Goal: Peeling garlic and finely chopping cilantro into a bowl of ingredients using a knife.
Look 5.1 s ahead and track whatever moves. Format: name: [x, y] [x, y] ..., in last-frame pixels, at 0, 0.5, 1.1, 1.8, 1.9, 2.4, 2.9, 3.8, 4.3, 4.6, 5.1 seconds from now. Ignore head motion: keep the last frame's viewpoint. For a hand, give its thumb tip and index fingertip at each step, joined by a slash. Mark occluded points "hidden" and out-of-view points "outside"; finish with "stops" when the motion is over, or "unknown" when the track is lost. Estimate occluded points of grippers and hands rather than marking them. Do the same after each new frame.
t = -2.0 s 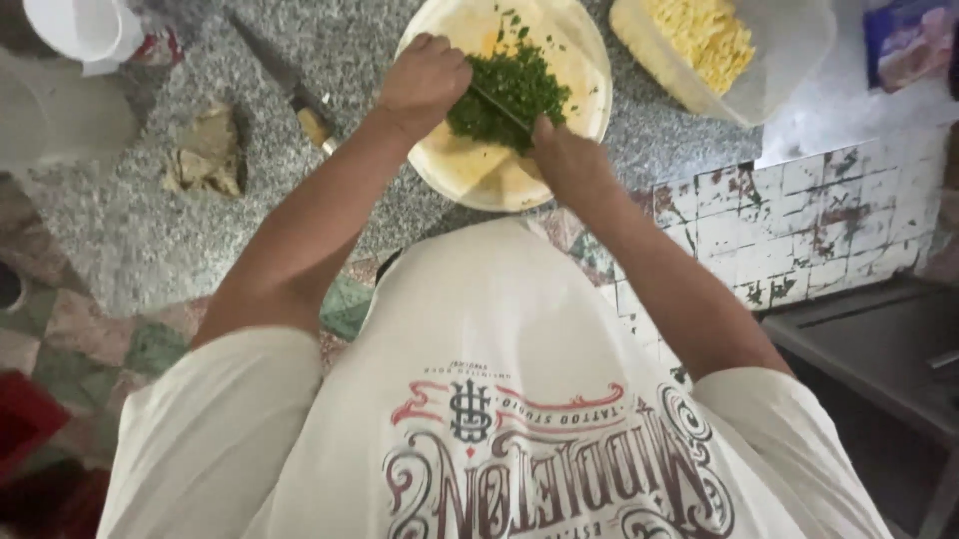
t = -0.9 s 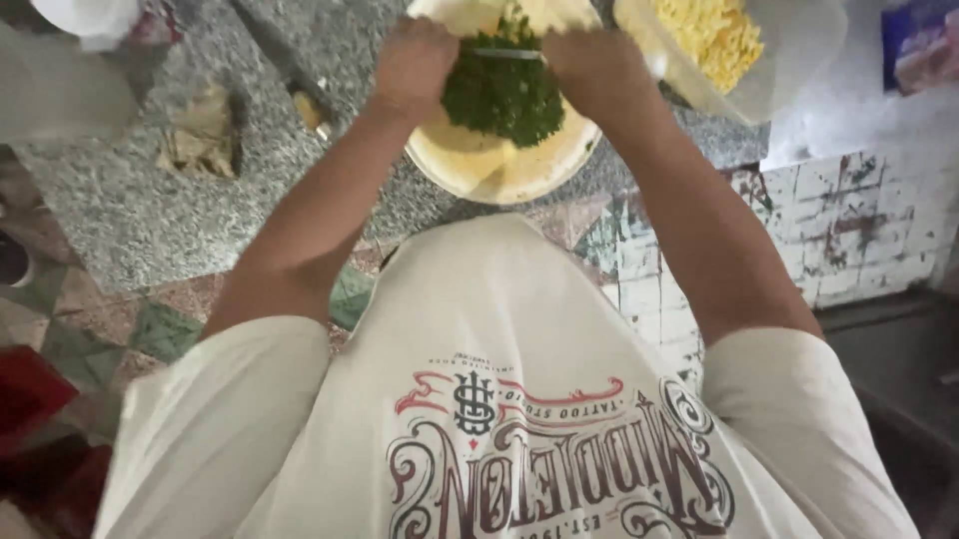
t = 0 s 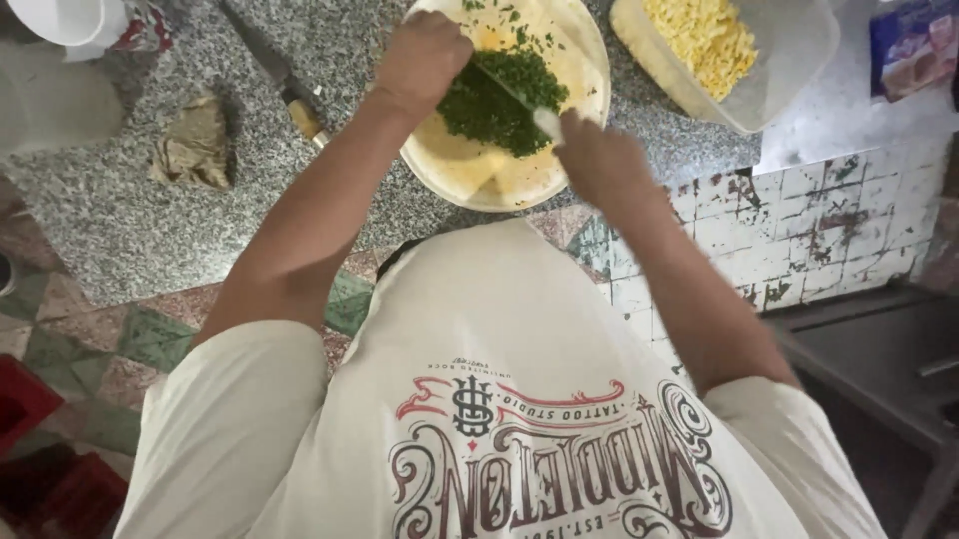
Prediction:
white-handled kitchen knife: [523, 103] [524, 106] [543, 90] [557, 82] [556, 83] [489, 130] [510, 133] [484, 148] [493, 148] [499, 150] [510, 152]
left hand: [437, 58]/[441, 74] [442, 64]/[462, 51] [458, 50]/[469, 50] [480, 33]/[483, 38] [455, 29]/[466, 36] [416, 64]/[438, 54] [460, 59]/[455, 79] [443, 64]/[450, 82] [461, 87]/[474, 68] [457, 89]/[479, 72] [457, 95]/[480, 75]
right hand: [570, 154]/[578, 129] [547, 156]/[570, 146] [574, 130]/[604, 126] [586, 118]/[596, 108] [587, 120]/[603, 117] [518, 192]/[519, 147] [522, 173]/[538, 150] [483, 203]/[504, 176] [495, 197]/[515, 176] [497, 196]/[519, 185] [515, 190]/[533, 181]

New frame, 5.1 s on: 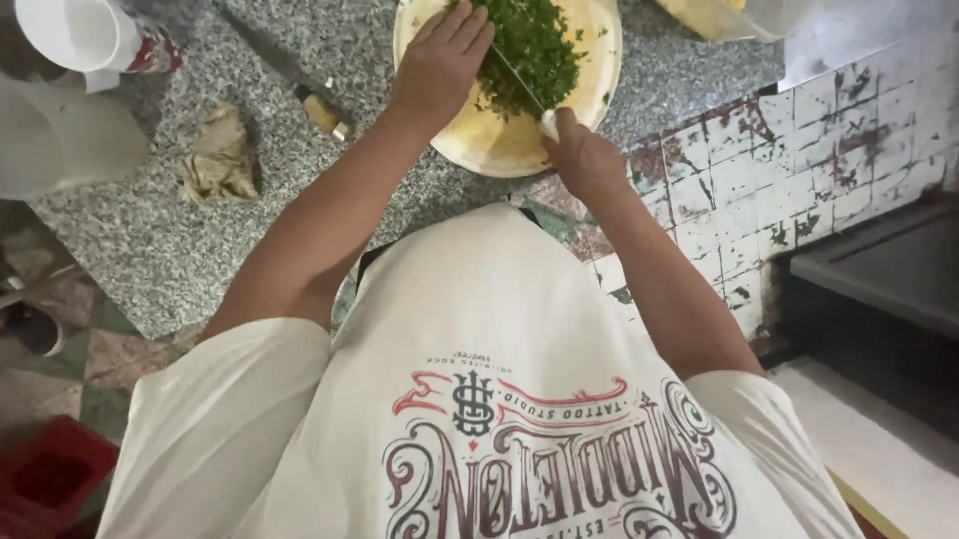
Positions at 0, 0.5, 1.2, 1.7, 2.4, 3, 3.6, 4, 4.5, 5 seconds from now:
white-handled kitchen knife: [535, 100] [551, 73] [570, 46] outside [536, 81] [508, 103] [483, 117] [494, 108] [512, 105] [527, 95]
left hand: [470, 54]/[492, 25] [463, 55]/[484, 16] [475, 72]/[492, 32] [449, 60]/[463, 64] [445, 63]/[458, 65] [447, 51]/[455, 50] [446, 35]/[456, 34] [449, 46]/[454, 38] [442, 83]/[464, 45] [442, 91]/[472, 47]
right hand: [547, 139]/[563, 127] [576, 109]/[586, 90] [614, 67]/[623, 41] outside [571, 114]/[580, 98] [540, 144]/[538, 121] [490, 168]/[506, 129] [511, 155]/[525, 124] [527, 140]/[547, 121] [545, 121]/[562, 112]

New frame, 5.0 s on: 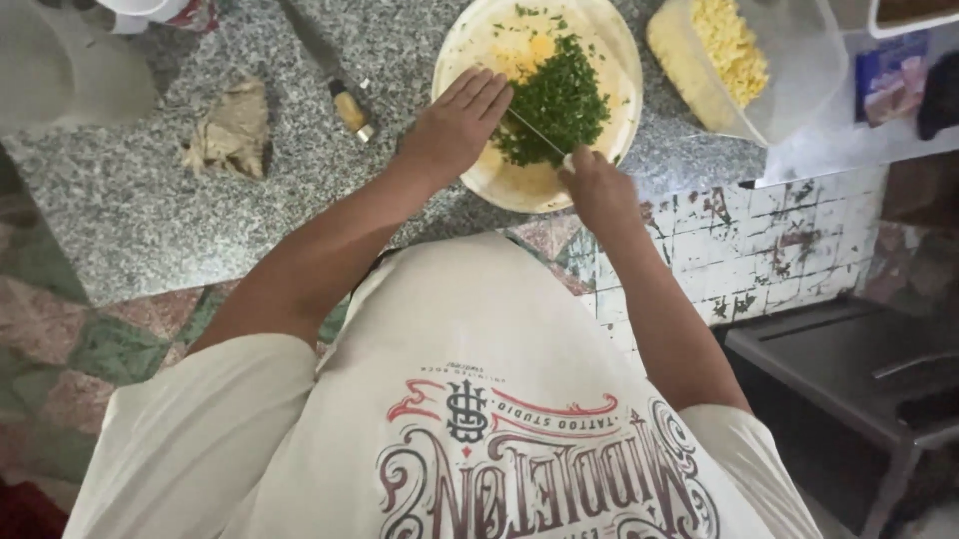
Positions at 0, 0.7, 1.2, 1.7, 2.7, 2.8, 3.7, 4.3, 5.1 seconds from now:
white-handled kitchen knife: [550, 144] [572, 128] [580, 122] [586, 111] [598, 107] [596, 107] [594, 104] [600, 97] [539, 139]
left hand: [472, 121]/[510, 89] [479, 123]/[511, 84] [505, 118]/[519, 86] [515, 119]/[525, 80] [506, 117]/[527, 74] [506, 114]/[527, 75] [517, 119]/[524, 85] [499, 61]/[511, 79] [506, 80]/[541, 58]
right hand: [561, 171]/[577, 166] [587, 157]/[607, 141] [602, 150]/[618, 132] [604, 139]/[612, 120] [620, 129]/[621, 105] [620, 131]/[626, 103] [612, 123]/[625, 103] [621, 126]/[632, 121] [532, 179]/[546, 165]

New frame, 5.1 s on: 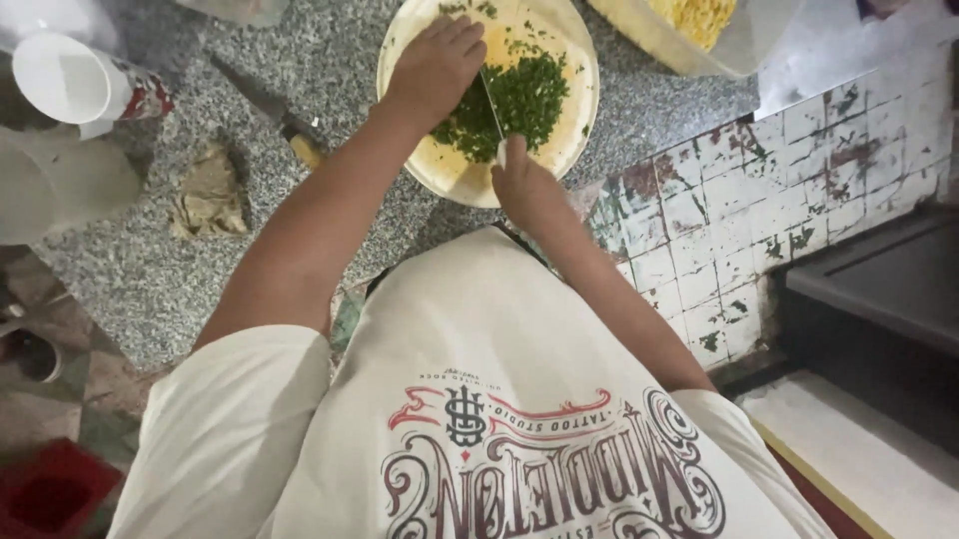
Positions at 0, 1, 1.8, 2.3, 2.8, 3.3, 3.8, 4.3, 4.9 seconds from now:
white-handled kitchen knife: [498, 126] [519, 124] [523, 120] [520, 117] [578, 129] [540, 129] [519, 118] [533, 114] [554, 119]
left hand: [455, 74]/[483, 43] [466, 39]/[485, 41] [471, 0]/[467, 9] unknown
right hand: [494, 169]/[508, 151] [535, 162]/[545, 149] [541, 162]/[544, 147] [529, 169]/[548, 144] [570, 176]/[592, 129] [537, 176]/[550, 128] [521, 169]/[528, 136] [543, 164]/[544, 128] [571, 161]/[575, 142]

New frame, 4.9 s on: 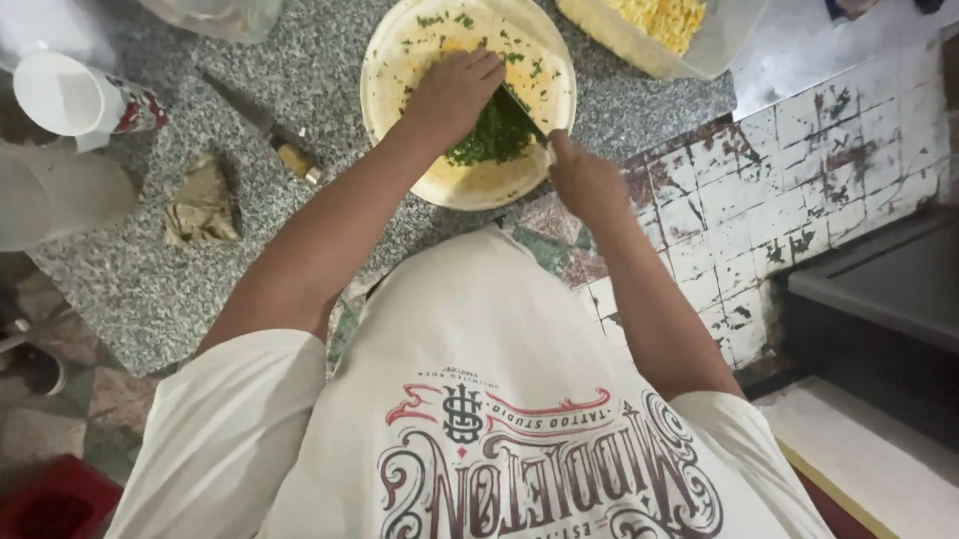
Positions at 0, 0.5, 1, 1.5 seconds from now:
white-handled kitchen knife: [536, 130] [545, 130] [565, 114] [495, 137]
left hand: [466, 101]/[506, 70] [473, 101]/[516, 72] [491, 79]/[541, 45] [428, 92]/[471, 58]
right hand: [555, 169]/[558, 151] [573, 164]/[568, 150] [575, 152]/[581, 128] [508, 176]/[512, 145]

